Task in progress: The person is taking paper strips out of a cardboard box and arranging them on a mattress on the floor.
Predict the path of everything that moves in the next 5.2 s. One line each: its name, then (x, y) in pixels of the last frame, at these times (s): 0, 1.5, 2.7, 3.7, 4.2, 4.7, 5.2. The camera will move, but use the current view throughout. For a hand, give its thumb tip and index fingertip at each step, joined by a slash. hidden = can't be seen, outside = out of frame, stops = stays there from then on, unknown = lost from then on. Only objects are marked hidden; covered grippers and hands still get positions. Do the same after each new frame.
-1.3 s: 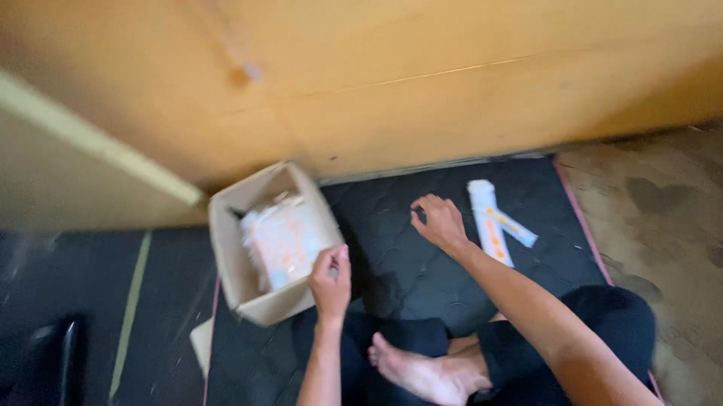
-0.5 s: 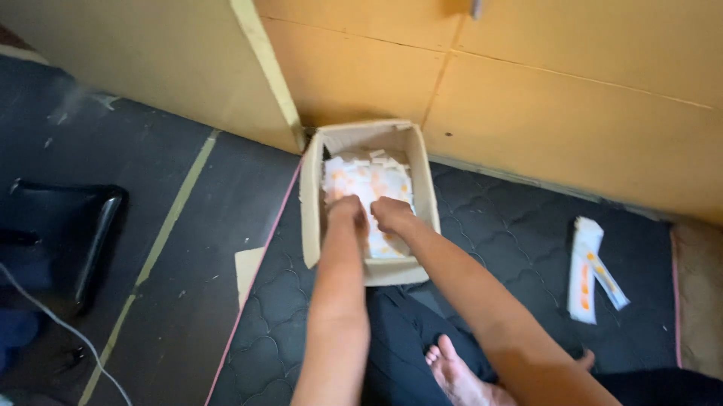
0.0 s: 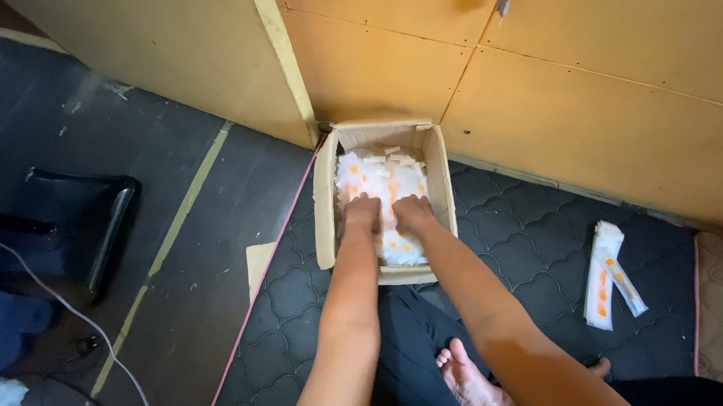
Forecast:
long translucent strip with orange print: hidden (519, 255) (604, 305) (600, 316) (610, 295) stops
left hand: (374, 231)/(376, 208) (485, 242)/(494, 236) (604, 313)/(593, 315) (565, 344)/(562, 348) (570, 276)/(567, 279) (561, 275)/(559, 280) (559, 277)/(559, 281)
right hand: (399, 226)/(400, 220) (547, 258)/(546, 252) (621, 294)/(616, 291) (658, 280)/(650, 280) (681, 326)/(673, 320) (680, 328)/(676, 321) (675, 328)/(669, 321)

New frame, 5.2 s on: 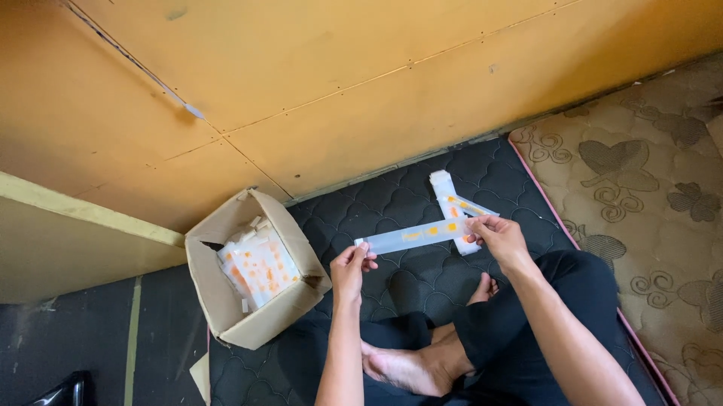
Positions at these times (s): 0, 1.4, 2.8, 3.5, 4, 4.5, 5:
long translucent strip with orange print: (413, 236) (426, 249) (416, 234) (409, 234) (413, 244) (416, 245) (420, 242)
left hand: (365, 245)/(370, 248) (443, 295)/(439, 301) (412, 283)/(410, 282) (401, 227)/(400, 221) (420, 273)/(433, 269) (429, 287)/(446, 281) (432, 284)/(450, 278)
right hand: (470, 227)/(466, 224) (404, 192)/(405, 195) (429, 185)/(427, 185) (408, 246)/(412, 247) (408, 222)/(405, 221) (404, 212)/(407, 220) (409, 206)/(412, 215)

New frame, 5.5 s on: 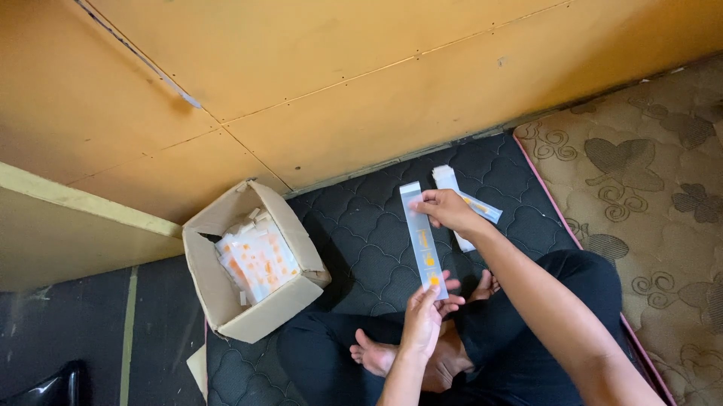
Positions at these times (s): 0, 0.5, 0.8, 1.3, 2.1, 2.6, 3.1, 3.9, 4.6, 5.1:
long translucent strip with orange print: (424, 240) (426, 244) (421, 240) (418, 237) (417, 238) (415, 241) (422, 241) (428, 243) (435, 250) (439, 213)
left hand: (438, 285)/(447, 273) (428, 277)/(423, 277) (429, 279)/(427, 283) (430, 278)/(427, 284) (430, 279)/(428, 284) (427, 282)/(423, 286) (435, 274)/(429, 276) (444, 283)/(434, 261) (434, 256)/(425, 229) (436, 228)/(431, 198)
right hand: (410, 204)/(410, 208) (407, 211)/(399, 193) (411, 204)/(409, 205) (406, 199)/(405, 200) (404, 199)/(405, 201) (401, 203)/(401, 206) (415, 208)/(392, 198) (411, 212)/(408, 203) (432, 198)/(429, 194) (472, 225)/(476, 205)

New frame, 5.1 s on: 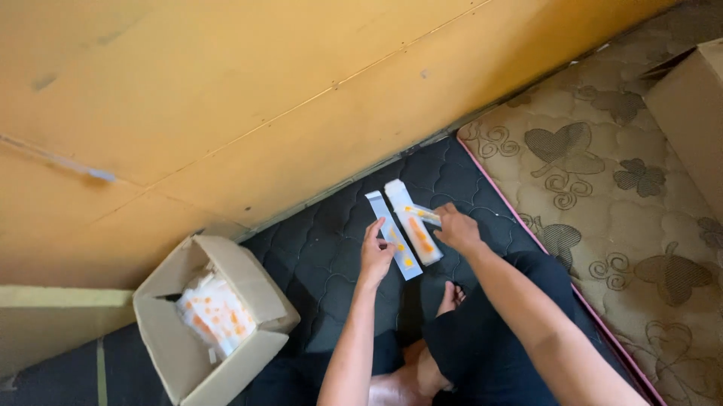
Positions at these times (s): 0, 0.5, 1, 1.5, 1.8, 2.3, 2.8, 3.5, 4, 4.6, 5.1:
long translucent strip with orange print: (393, 235) (416, 223) stops
short narrow strip with orange print: (424, 214) (429, 202) (431, 195) (421, 215) (419, 215) (419, 212) (425, 215) stops
left hand: (394, 249)/(385, 218) (414, 244)/(406, 218) (417, 235)/(403, 211) (418, 233)/(392, 215) (418, 233)/(386, 211) (374, 250)/(369, 239) (195, 330)/(194, 324) (238, 307)/(240, 301) (243, 315)/(221, 312) (235, 308)/(240, 307) (218, 298)/(223, 298)
right hand: (434, 234)/(435, 214) (444, 221)/(443, 211) (441, 219)/(444, 208) (436, 225)/(433, 212) (435, 227)/(433, 210) (429, 223)/(432, 206) (283, 278)/(274, 268) (274, 319)/(268, 308) (269, 337)/(263, 316) (246, 331)/(251, 314) (232, 300)/(237, 296)

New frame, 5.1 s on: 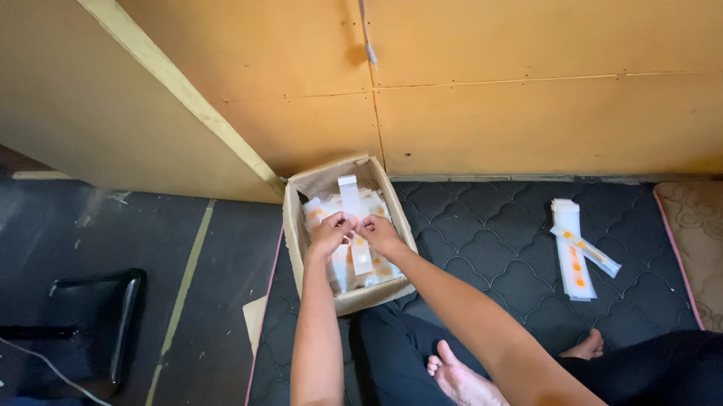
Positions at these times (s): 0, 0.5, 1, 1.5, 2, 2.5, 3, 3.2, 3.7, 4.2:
long translucent strip with orange print: (355, 224) (397, 235) (551, 260) (575, 276) (558, 268) (553, 266) stops
left hand: (353, 221)/(355, 223) (402, 218)/(405, 226) (575, 245)/(573, 254) (588, 234)/(589, 242) (564, 224)/(567, 231) (555, 222)/(562, 229) (534, 223)/(532, 223) (519, 242)/(512, 242) (510, 260)/(508, 257) (511, 261)/(511, 256)
right hand: (357, 229)/(360, 228) (391, 239)/(390, 238) (530, 281)/(523, 289) (572, 325)/(546, 323) (567, 330)/(538, 328) (561, 328)/(532, 327) (581, 316)/(562, 318) (617, 302)/(604, 298) (614, 267)/(610, 260) (614, 270)/(611, 262)

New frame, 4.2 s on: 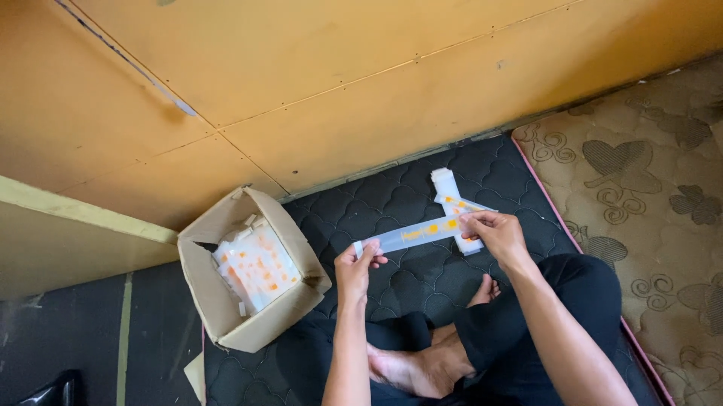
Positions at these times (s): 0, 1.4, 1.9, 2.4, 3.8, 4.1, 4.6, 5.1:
long translucent strip with orange print: (411, 235) (426, 248) (421, 245) stops
left hand: (377, 245)/(378, 241) (422, 291)/(415, 289) (435, 286)/(429, 289) stops
right hand: (465, 223)/(462, 217) (431, 208)/(435, 220) (403, 202)/(405, 206) (403, 206)/(406, 210) (406, 203)/(406, 178) stops

